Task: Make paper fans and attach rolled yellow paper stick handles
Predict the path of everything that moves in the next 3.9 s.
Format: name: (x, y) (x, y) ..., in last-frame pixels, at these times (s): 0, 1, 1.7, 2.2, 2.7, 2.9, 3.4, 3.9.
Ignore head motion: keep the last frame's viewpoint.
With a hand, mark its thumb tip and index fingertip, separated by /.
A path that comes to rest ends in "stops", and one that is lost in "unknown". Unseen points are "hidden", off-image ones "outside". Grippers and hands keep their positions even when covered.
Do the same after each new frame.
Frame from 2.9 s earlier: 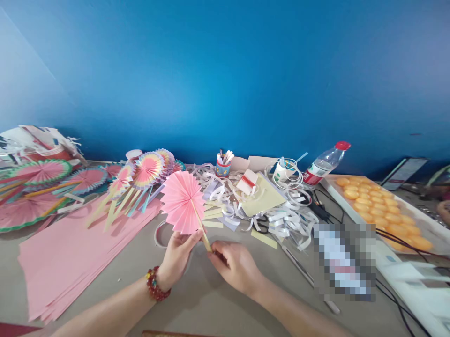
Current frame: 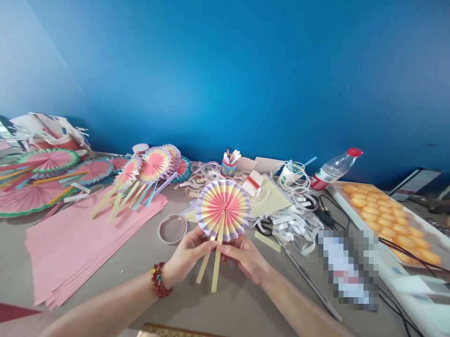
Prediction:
pleated pink, yellow and lilac paper fan with yellow handles: (224, 211) (210, 201) (206, 198) (219, 212) (234, 217) (232, 217) (228, 214) (225, 211)
left hand: (216, 242)/(218, 235) (212, 232)/(212, 226) (206, 226)/(207, 223) (214, 245)/(215, 247) (220, 245)/(231, 239) (222, 242)/(232, 248) (224, 252)/(221, 245) (222, 247)/(220, 240)
right hand: (219, 247)/(215, 248) (269, 265)/(267, 269) (252, 251)/(250, 260) (253, 243)/(247, 226) (246, 229)/(243, 215) (243, 230)/(240, 218) (244, 230)/(240, 217) (244, 232)/(236, 220)

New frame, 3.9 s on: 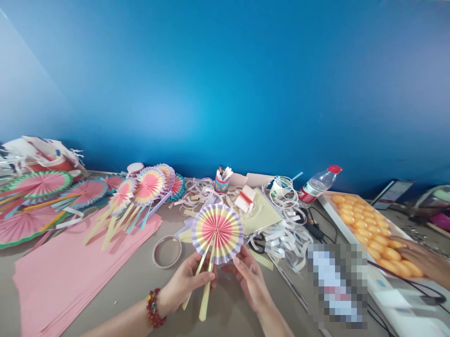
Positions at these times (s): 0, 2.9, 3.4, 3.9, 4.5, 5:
pleated pink, yellow and lilac paper fan with yellow handles: (217, 233) (114, 198) (110, 179) (157, 167) (157, 168) (164, 164)
left hand: (214, 273)/(213, 264) (110, 223)/(99, 209) (102, 209)/(93, 192) (152, 184)/(143, 169) (152, 188)/(138, 167) (147, 177)/(141, 161)

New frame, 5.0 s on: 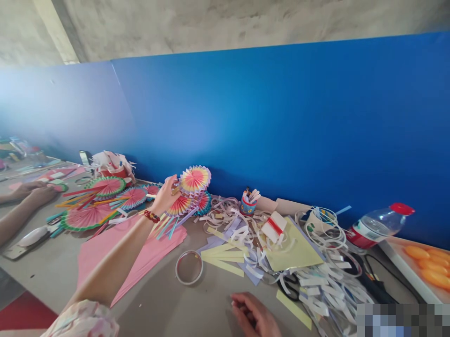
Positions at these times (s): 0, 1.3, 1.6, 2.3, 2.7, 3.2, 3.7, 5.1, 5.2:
pleated pink, yellow and lilac paper fan with yellow handles: (195, 180) (203, 170) (179, 158) (183, 170) (188, 181) stops
small pleated pink and yellow paper fan: hidden (211, 170) (187, 162) (189, 173) hidden hidden hidden hidden hidden
left hand: (180, 190)/(177, 176) (195, 195)/(189, 180) (179, 184)/(171, 171) (180, 192)/(174, 179) (176, 198)/(175, 185) (175, 195)/(174, 184) (178, 194)/(179, 182) (216, 225)/(220, 227) (217, 222)/(222, 224)

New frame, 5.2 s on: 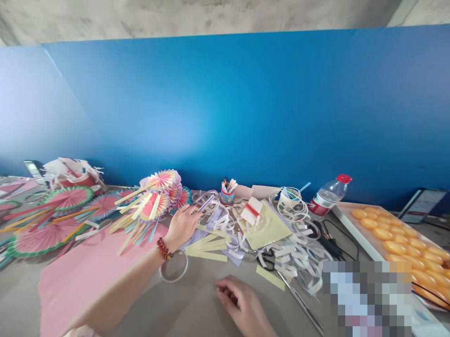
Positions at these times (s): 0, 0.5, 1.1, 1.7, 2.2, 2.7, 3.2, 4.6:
left hand: (198, 216)/(203, 217) (191, 214)/(194, 215) (194, 270)/(201, 252) (186, 239)/(192, 229) (186, 244)/(191, 236) (193, 237)/(196, 231) (193, 232)/(197, 223) unknown

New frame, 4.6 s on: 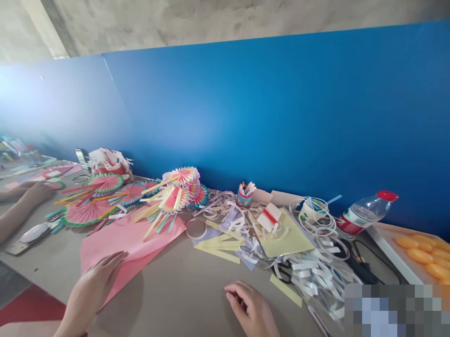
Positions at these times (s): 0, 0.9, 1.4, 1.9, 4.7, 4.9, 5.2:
pink paper sheet: hidden (134, 245) (117, 240) (242, 319) (245, 281) (246, 280) (237, 275)
right hand: (230, 292)/(227, 296) (227, 296)/(225, 296) (227, 297)/(224, 297) (262, 298)/(260, 260) (268, 301)/(269, 301) (266, 298)/(265, 289) (261, 298)/(260, 268)

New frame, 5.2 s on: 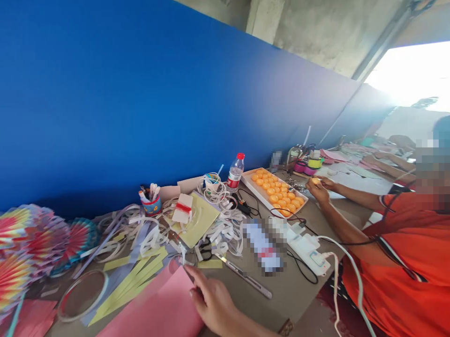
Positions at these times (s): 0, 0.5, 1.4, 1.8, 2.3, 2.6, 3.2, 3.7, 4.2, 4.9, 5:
pink paper sheet: (158, 309) outside outside outside (180, 321) (180, 321) outside outside outside outside outside
right hand: (195, 295)/(187, 267) (204, 296)/(193, 281) (189, 281)/(180, 253) (198, 311)/(191, 275) (218, 274)/(203, 263) (204, 286)/(195, 270) (209, 274)/(205, 287) (207, 327)/(198, 316) (202, 319)/(188, 309) (151, 318)/(134, 308) (150, 319)/(133, 306)

